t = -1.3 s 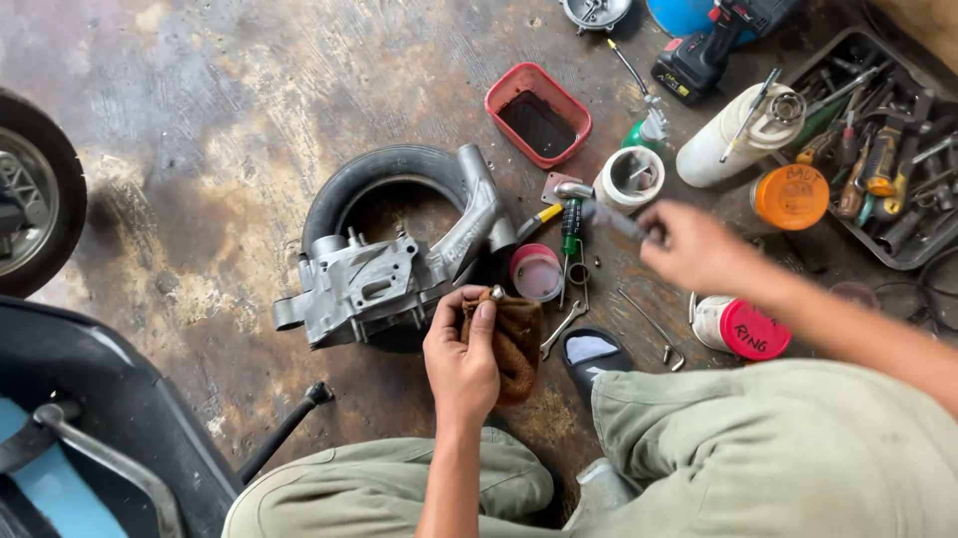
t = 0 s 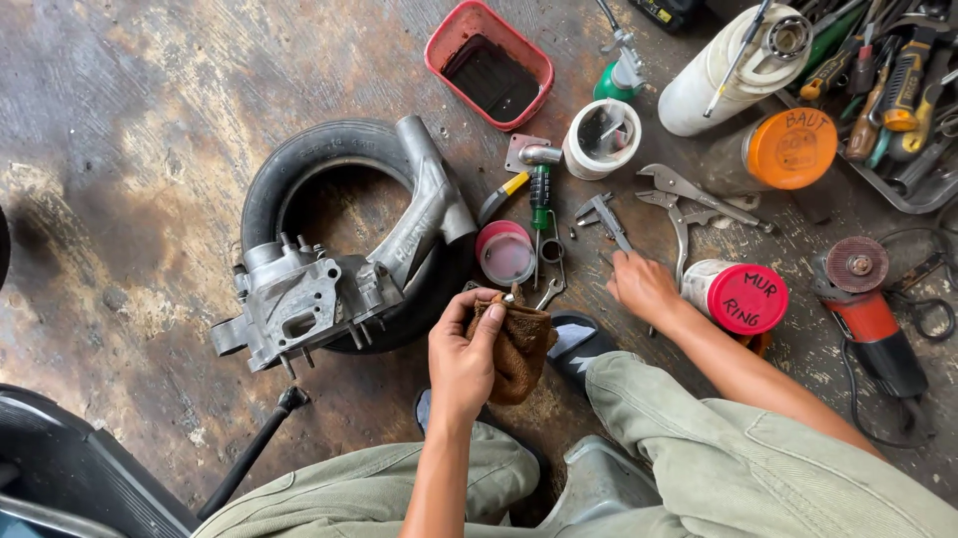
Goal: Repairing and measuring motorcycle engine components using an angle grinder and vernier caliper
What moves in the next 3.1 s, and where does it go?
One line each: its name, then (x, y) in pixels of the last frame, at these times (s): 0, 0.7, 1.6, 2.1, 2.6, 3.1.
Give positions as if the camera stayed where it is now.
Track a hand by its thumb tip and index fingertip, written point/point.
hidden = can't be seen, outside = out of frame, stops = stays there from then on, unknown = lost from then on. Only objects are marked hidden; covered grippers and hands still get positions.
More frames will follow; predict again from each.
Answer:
vernier caliper: (608, 221) (600, 244) stops
brown rag: (518, 351) (529, 360) (529, 374) (539, 383) (465, 393) (514, 347)
thin metal rod file: hidden (628, 248) (599, 265) (590, 257) (583, 256) (591, 257)
small silver metal part: (509, 297) (509, 306) (507, 312) (527, 316) hidden hidden
left hand: (503, 309)/(502, 297) (504, 315)/(504, 303) (509, 320)/(506, 309) (536, 332)/(525, 308) (440, 343)/(441, 333) (511, 352)/(500, 339)
right hand: (616, 276)/(623, 268) (582, 268)/(555, 272) (558, 287)/(535, 295) (582, 257)/(556, 270) (579, 249)/(556, 260) (585, 256)/(560, 264)

